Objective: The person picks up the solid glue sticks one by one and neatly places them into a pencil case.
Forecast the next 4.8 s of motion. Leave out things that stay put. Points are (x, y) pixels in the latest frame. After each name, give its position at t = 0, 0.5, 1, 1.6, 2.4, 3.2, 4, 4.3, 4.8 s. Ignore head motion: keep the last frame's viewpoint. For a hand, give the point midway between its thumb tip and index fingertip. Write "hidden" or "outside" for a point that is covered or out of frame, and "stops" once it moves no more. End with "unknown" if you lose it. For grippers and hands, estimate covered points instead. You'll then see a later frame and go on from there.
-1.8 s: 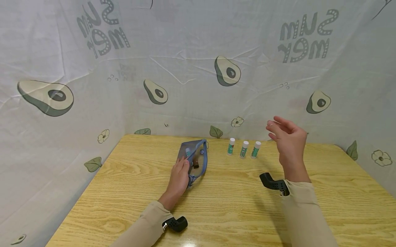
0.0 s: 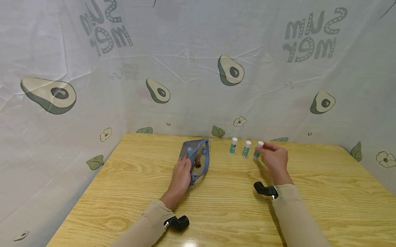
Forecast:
green glue stick with white cap: (258, 150) (258, 150) (258, 150) (259, 147) (262, 137) (267, 126) (269, 126) (267, 126) (257, 129)
right hand: (262, 145) (261, 148) (262, 148) (263, 145) (266, 134) (271, 124) (272, 124) (271, 123) (261, 126)

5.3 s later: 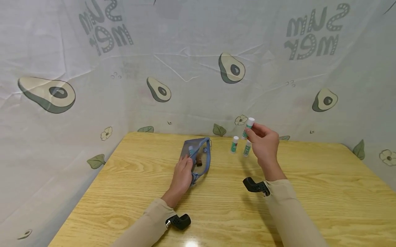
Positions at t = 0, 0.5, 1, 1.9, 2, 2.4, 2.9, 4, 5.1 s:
green glue stick with white cap: (248, 128) (235, 127) (223, 129) (207, 130) (209, 130) (209, 130) (210, 138) (208, 150) (202, 158)
right hand: (252, 125) (239, 125) (227, 125) (212, 127) (212, 127) (213, 128) (214, 135) (212, 147) (210, 150)

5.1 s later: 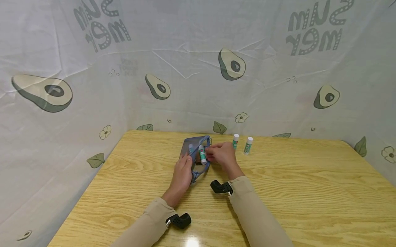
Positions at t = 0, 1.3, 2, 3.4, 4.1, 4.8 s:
right hand: (210, 149) (214, 135) (216, 125) (228, 122) (254, 121) (268, 118)

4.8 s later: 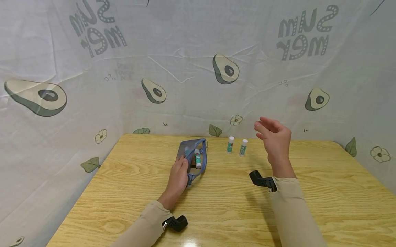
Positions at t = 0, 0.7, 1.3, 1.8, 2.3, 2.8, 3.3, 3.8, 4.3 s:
green glue stick with white cap: (243, 148) (243, 148) (243, 148) (243, 148) (243, 148) (243, 147) (243, 146) (245, 143) (247, 138)
right hand: (261, 120) (254, 129) (250, 139) (248, 143) (248, 144) (248, 144) (248, 142) (249, 139) (252, 134)

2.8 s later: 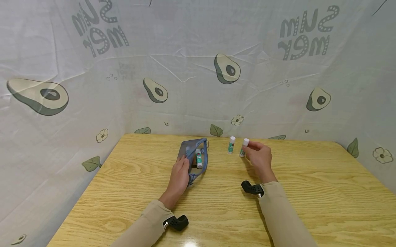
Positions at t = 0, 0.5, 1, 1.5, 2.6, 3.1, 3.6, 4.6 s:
green glue stick with white cap: (244, 148) (244, 146) (245, 143) (248, 138) (251, 127) (251, 127) (248, 128) (226, 134)
right hand: (249, 144) (249, 142) (250, 139) (253, 134) (256, 124) (256, 123) (252, 125) (230, 131)

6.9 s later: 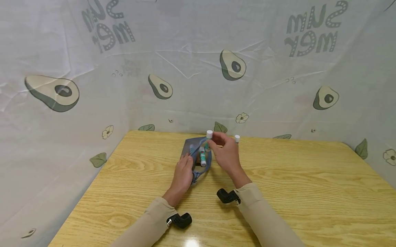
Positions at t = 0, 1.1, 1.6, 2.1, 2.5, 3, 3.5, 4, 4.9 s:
green glue stick with white cap: (208, 141) (210, 141) (208, 147) (204, 151) (201, 157) stops
right hand: (212, 137) (214, 139) (212, 144) (209, 148) (209, 152) (210, 148) (210, 145) (214, 137) (219, 129)

